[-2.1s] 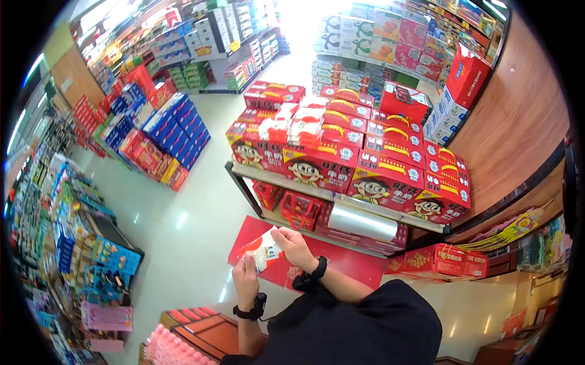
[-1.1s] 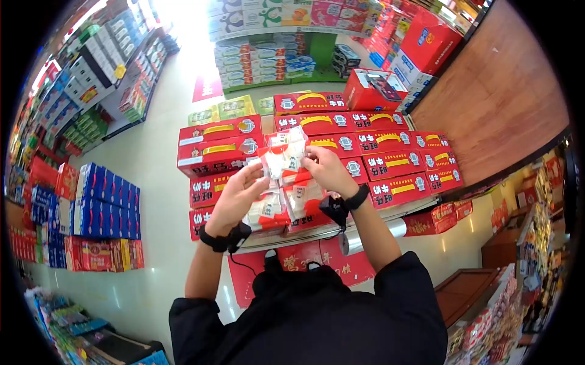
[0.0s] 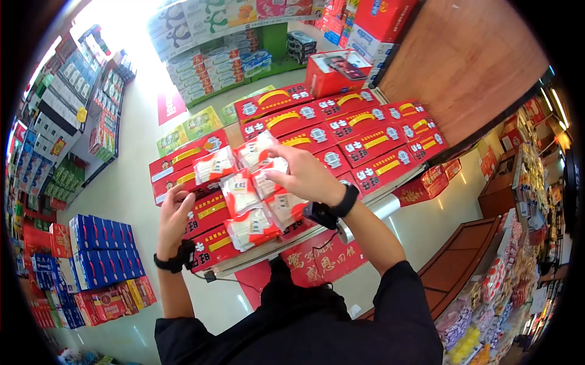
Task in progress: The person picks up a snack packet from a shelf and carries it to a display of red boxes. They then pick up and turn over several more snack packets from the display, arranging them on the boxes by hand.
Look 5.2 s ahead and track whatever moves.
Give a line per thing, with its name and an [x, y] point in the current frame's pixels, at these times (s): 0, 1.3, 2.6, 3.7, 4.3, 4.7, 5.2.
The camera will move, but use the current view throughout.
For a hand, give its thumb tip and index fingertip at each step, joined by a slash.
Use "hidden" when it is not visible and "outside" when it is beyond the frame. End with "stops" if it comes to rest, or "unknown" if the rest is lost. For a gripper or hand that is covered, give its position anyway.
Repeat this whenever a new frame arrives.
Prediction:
red and white snack packet: hidden hidden [508, 274] [504, 272] [503, 290] [483, 308] [456, 327]
left hand: [190, 192]/[186, 182] [456, 292]/[454, 289] [502, 272]/[499, 269] [499, 270]/[498, 270] [500, 288]/[497, 287] [480, 307]/[476, 306] [454, 330]/[452, 322]
right hand: [270, 171]/[268, 145] [463, 309]/[466, 306] [505, 278]/[502, 280] [500, 274]/[498, 275] [496, 295]/[495, 295] [472, 313]/[471, 312] [443, 326]/[442, 324]

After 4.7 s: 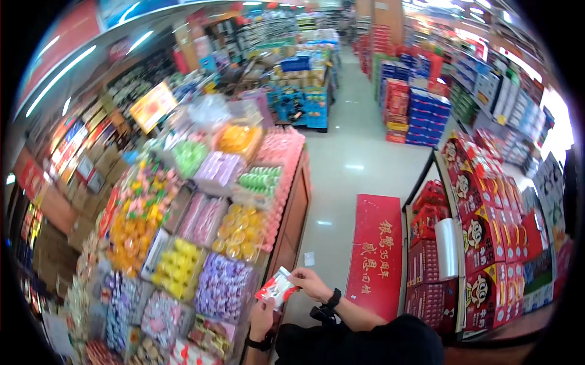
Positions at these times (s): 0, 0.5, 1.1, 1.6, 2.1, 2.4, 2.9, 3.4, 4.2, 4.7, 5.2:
red and white snack packet: [277, 288] [333, 223] [372, 169] [425, 155] [479, 150] [496, 146] [500, 157] [504, 143] hidden hidden hidden
left hand: [271, 295]/[276, 297] [321, 227]/[322, 240] [361, 174]/[357, 185] [416, 154]/[412, 165] [472, 147]/[468, 154] [490, 145]/[489, 150] [493, 144]/[495, 150] [489, 140]/[493, 150] [396, 203]/[392, 207] [344, 238]/[332, 254] [330, 297]/[300, 325]
right hand: [288, 275]/[288, 277] [345, 221]/[343, 226] [383, 171]/[378, 178] [434, 160]/[427, 165] [482, 158]/[480, 166] [500, 156]/[500, 161] [503, 166]/[504, 171] [495, 149]/[496, 154] [411, 213]/[413, 216] [343, 265]/[356, 264] [296, 334]/[325, 324]

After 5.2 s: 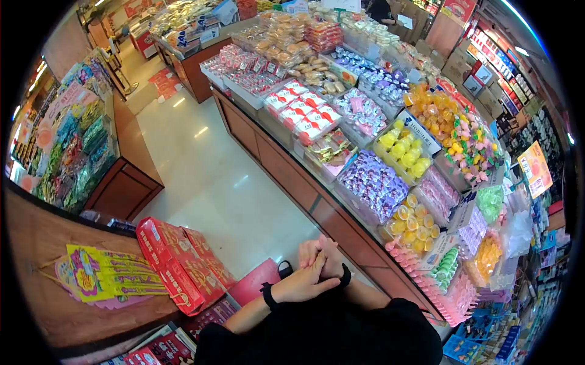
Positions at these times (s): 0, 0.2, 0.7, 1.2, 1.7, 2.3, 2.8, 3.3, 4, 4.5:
red and white snack packet: [276, 102] [276, 102] [276, 102] [276, 102] [277, 100] [280, 101] [304, 118] [330, 245] [340, 363] outside
left hand: [340, 282]/[331, 240] [321, 248]/[315, 213] [299, 150]/[281, 110] [298, 106]/[299, 93] [275, 102]/[282, 96] [277, 99]/[278, 95] [302, 119]/[302, 116] [328, 236]/[336, 239] [349, 360]/[349, 361] outside
right hand: [325, 232]/[315, 261] [308, 194]/[294, 222] [287, 111]/[273, 136] [303, 88]/[290, 100] [285, 101]/[290, 109] [281, 105]/[287, 107] [305, 125]/[309, 129] [331, 259]/[334, 260] outside/[328, 361] outside

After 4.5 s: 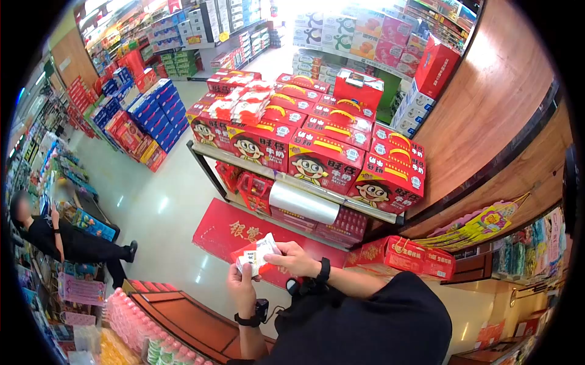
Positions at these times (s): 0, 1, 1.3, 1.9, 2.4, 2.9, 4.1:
red and white snack packet: [257, 255] [275, 135] [264, 115] [237, 89] [230, 85] [217, 88] [224, 77]
left hand: [245, 260]/[248, 259] [267, 142]/[265, 137] [250, 124]/[249, 120] [223, 91]/[224, 90] [224, 91]/[224, 82] [210, 91]/[212, 89] [209, 87]/[212, 85]
right hand: [265, 255]/[264, 257] [285, 138]/[286, 147] [277, 118]/[277, 120] [244, 94]/[248, 97] [222, 96]/[226, 94] [219, 97]/[222, 94] [241, 117]/[243, 117]

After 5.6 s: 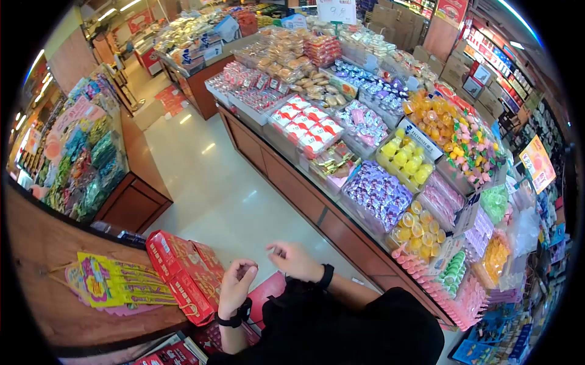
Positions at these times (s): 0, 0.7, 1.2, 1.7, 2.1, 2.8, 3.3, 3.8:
red and white snack packet: [331, 127] [331, 127] [331, 127] [317, 118] [318, 117] [237, 203] [258, 328] outside
left hand: [254, 267]/[253, 262] [287, 180]/[284, 175] [313, 113]/[304, 108] [313, 110]/[308, 107] [305, 106]/[295, 105] [228, 200]/[234, 198] [256, 335]/[258, 331] outside
right hand: [270, 257]/[268, 250] [309, 153]/[315, 148] [319, 114]/[325, 116] [322, 117]/[324, 117] [323, 109]/[323, 109] [233, 184]/[231, 189] [261, 324]/[254, 319] outside

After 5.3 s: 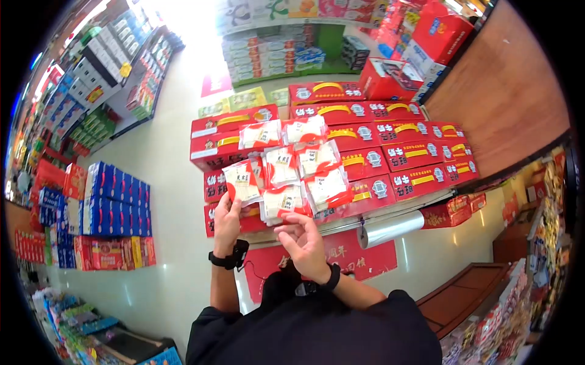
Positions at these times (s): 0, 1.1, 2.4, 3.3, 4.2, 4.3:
left hand: [238, 195]/[241, 187] [234, 240]/[236, 221] [131, 278]/[141, 287] outside outside outside
right hand: [282, 234]/[286, 216] [250, 307]/[261, 304] [147, 263]/[146, 257] outside [386, 363]/[387, 355] [400, 358]/[400, 350]

